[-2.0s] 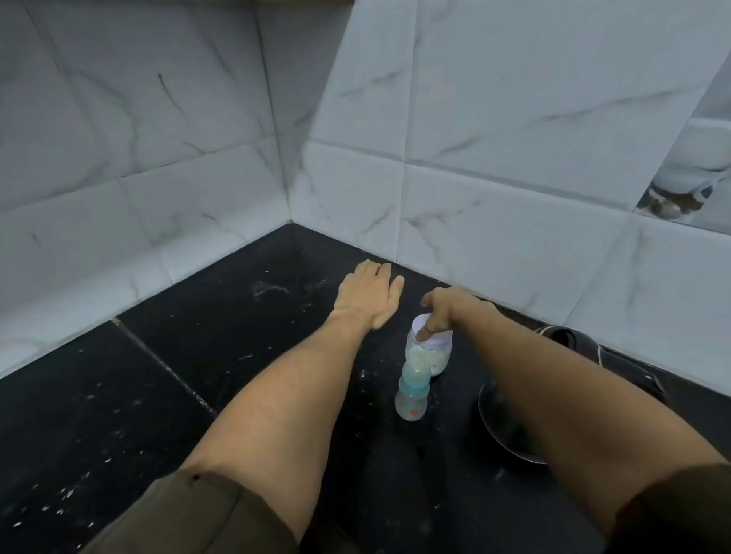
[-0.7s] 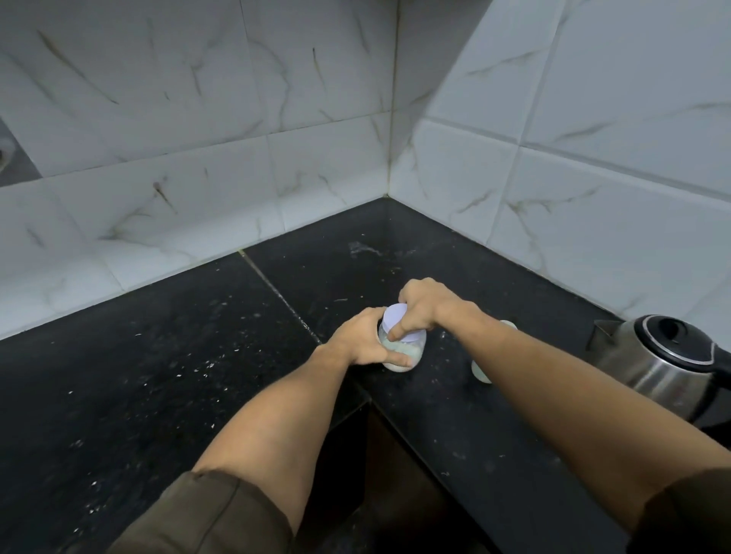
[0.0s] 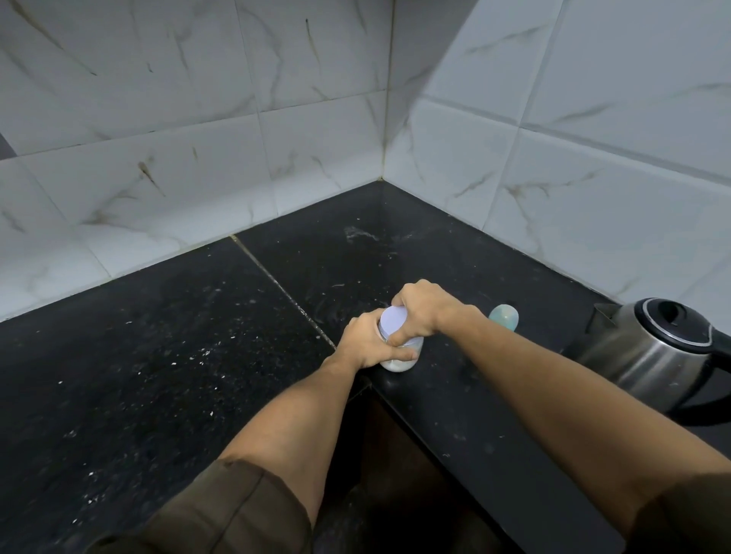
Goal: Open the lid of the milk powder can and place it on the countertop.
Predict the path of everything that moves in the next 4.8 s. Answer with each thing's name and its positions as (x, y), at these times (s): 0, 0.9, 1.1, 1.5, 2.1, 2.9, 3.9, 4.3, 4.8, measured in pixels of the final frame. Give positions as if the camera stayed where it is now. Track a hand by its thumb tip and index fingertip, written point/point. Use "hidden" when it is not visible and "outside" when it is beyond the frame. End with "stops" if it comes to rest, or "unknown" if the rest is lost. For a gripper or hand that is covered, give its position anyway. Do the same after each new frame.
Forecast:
lavender round lid: (396, 321) (398, 322) (398, 325) (396, 321) (398, 320) (395, 320) (361, 284) (337, 306) (346, 321)
left hand: (414, 357)/(398, 325) (413, 360)/(400, 328) (414, 359)/(399, 330) (412, 360)/(399, 331) (413, 361)/(400, 330) (413, 360)/(399, 333) (307, 297)/(301, 296) (284, 298)/(284, 300) (333, 290)/(325, 281)
right hand: (392, 345)/(404, 326) (387, 338)/(407, 315) (411, 343)/(385, 320) (397, 343)/(399, 320) (405, 344)/(397, 317) (394, 344)/(398, 314) (357, 299)/(371, 277) (339, 322)/(354, 299) (369, 284)/(377, 279)

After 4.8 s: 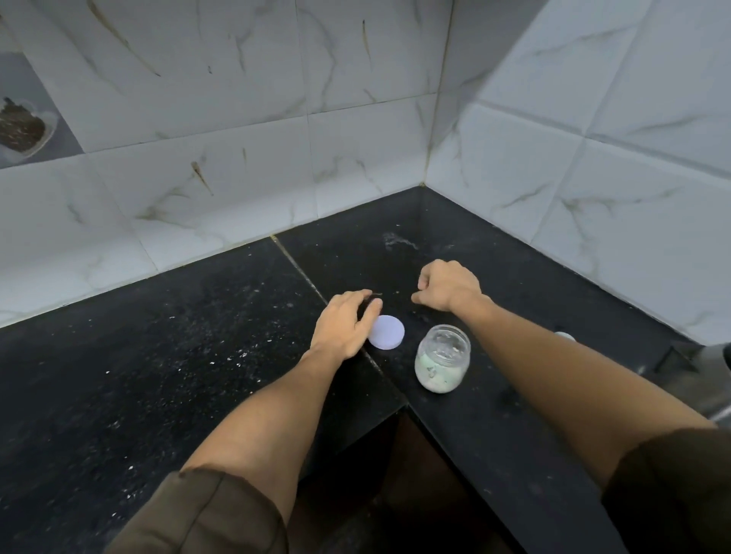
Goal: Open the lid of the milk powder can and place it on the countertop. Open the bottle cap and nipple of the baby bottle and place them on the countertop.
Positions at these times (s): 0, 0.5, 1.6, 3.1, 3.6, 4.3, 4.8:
baby bottle: (534, 381) (534, 381) (565, 389) (560, 390) (569, 385) (566, 369) (559, 362)
clear bottle cap: (565, 336) (565, 336) (594, 352) (588, 501) (596, 505) stops
bottle nipple with teal ring: hidden (551, 361) (563, 358) (572, 358) (581, 350) (581, 343) (575, 337)
left hand: (376, 301)/(367, 290) (475, 319)/(450, 287) (592, 386)/(581, 365) (590, 385)/(563, 354) (603, 387)/(579, 355) (583, 380)/(571, 352) (578, 373)/(562, 342)
right hand: (413, 297)/(421, 292) (531, 319)/(536, 306) (576, 365)/(605, 364) (592, 525)/(584, 472) (564, 354)/(595, 353) (580, 361)/(578, 335) (568, 345)/(576, 332)

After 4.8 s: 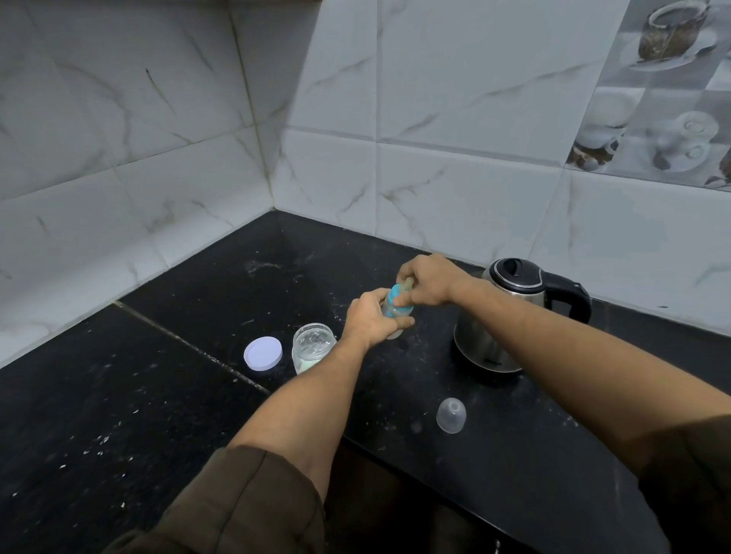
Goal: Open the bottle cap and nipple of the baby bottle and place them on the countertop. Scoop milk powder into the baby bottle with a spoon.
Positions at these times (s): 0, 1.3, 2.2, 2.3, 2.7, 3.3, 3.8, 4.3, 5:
glass milk powder jar: (314, 350) (314, 350) (314, 350) (314, 350) (314, 350) (314, 350) (314, 350) (314, 350) (307, 324)
baby bottle: (394, 319) (394, 320) (395, 317) (397, 319) (396, 326) (391, 335) (388, 347) stops
bottle nipple with teal ring: (400, 295) (399, 297) (446, 371) (448, 376) (438, 378) (439, 384) stops
left hand: (413, 322)/(398, 303) (412, 325)/(397, 303) (412, 325)/(394, 311) (413, 328)/(396, 313) (414, 335)/(395, 322) (411, 343)/(391, 330) (408, 314)/(370, 295) (327, 327)/(289, 292) (330, 350)/(307, 301)
right hand: (397, 303)/(402, 291) (392, 307)/(399, 282) (447, 378)/(450, 362) (447, 386)/(452, 369) (440, 386)/(443, 365) (435, 375)/(436, 354) (425, 321)/(421, 317) (340, 289)/(323, 294) (321, 348)/(322, 343)

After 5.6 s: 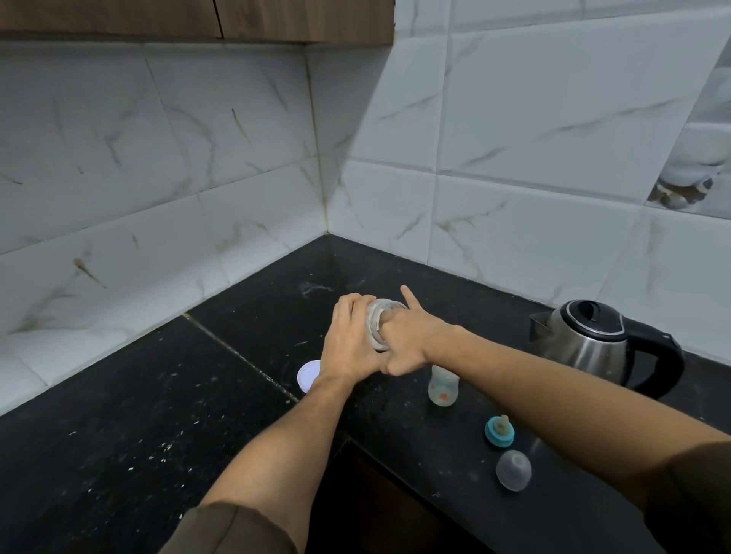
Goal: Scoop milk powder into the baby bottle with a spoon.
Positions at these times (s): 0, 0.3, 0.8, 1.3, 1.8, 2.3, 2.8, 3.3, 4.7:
glass milk powder jar: (380, 324) (377, 325) (390, 321) (397, 323) (393, 317) (395, 316) (393, 321) (393, 325) (395, 371)
small pale green scoop: hidden hidden (391, 321) (398, 326) (399, 312) (399, 311) (399, 316) (398, 322) (434, 325)
left hand: (398, 349)/(375, 303) (398, 350)/(373, 306) (403, 346)/(384, 302) (410, 350)/(390, 303) (408, 339)/(377, 302) (411, 338)/(380, 303) (409, 342)/(378, 308) (409, 348)/(375, 317) (446, 370)/(395, 302)
right hand: (387, 359)/(402, 357) (386, 340)/(393, 339) (422, 325)/(413, 326) (418, 327)/(410, 334) (427, 311)/(415, 315) (417, 310)/(412, 309) (416, 314)/(411, 312) (416, 320)/(410, 319) (455, 331)/(455, 328)

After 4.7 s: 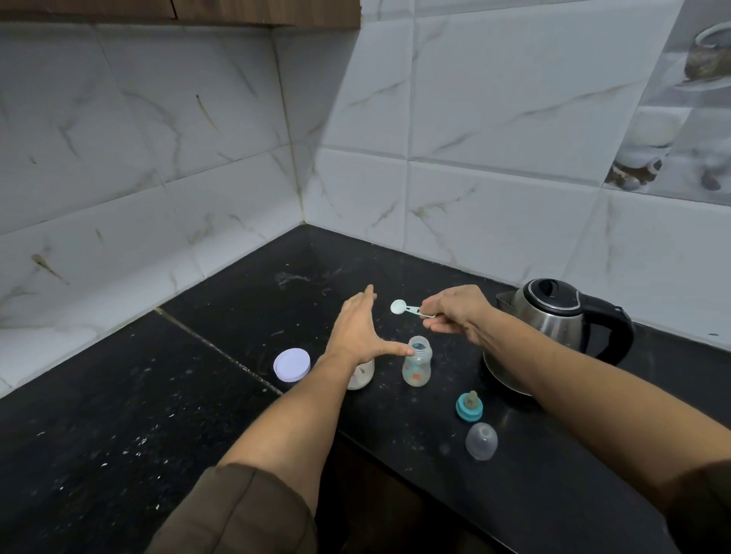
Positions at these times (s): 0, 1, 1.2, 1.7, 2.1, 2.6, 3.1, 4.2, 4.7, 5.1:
baby bottle: (417, 362) (427, 354) (429, 341) (429, 322) (430, 323) (428, 336) (424, 362) stops
small pale green scoop: (405, 308) (437, 324) (439, 314) (437, 300) (438, 300) (444, 301) (439, 321) (361, 300) (350, 349) (348, 354)
left hand: (416, 351)/(368, 288) (436, 360)/(419, 346) (438, 346)/(420, 333) (438, 330)/(420, 318) (439, 330)/(422, 317) (438, 347)/(421, 334) (434, 376)/(417, 353) (360, 303)/(359, 299) (321, 317)/(310, 300) (322, 319)/(311, 305)
right hand: (425, 313)/(425, 310) (458, 329)/(457, 327) (457, 316)/(454, 316) (461, 317)/(457, 316) (464, 319)/(460, 312) (465, 305)/(458, 306) (460, 321)/(452, 319) (370, 297)/(377, 306) (359, 338)/(362, 343) (356, 349)/(362, 345)

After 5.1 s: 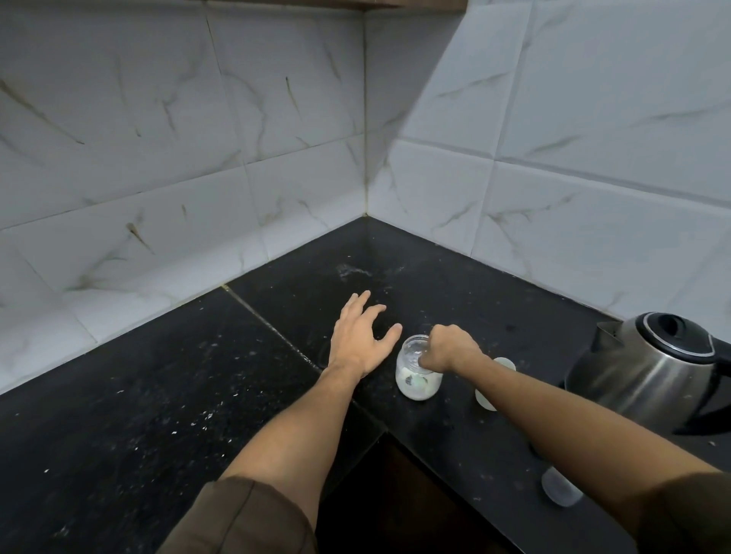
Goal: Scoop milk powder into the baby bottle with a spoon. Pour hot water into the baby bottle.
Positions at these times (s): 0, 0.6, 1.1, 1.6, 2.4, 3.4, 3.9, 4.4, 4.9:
baby bottle: (493, 386) (493, 386) (493, 386) (493, 386) (520, 387) (572, 349) (578, 334) stops
steel electric kettle: (649, 371) (649, 371) (649, 371) (649, 371) (662, 391) (677, 378) (697, 362) stops
left hand: (396, 323)/(382, 305) (469, 302)/(459, 281) (617, 330)/(584, 303) (581, 329)/(541, 311) (527, 403)/(507, 370) (584, 363)/(573, 336) (585, 349)/(581, 322) (581, 350)/(574, 322) (579, 352)/(571, 323)
right hand: (426, 359)/(435, 356) (494, 298)/(491, 298) (693, 313)/(690, 306) outside outside outside outside (722, 263)/outside (705, 258)/outside

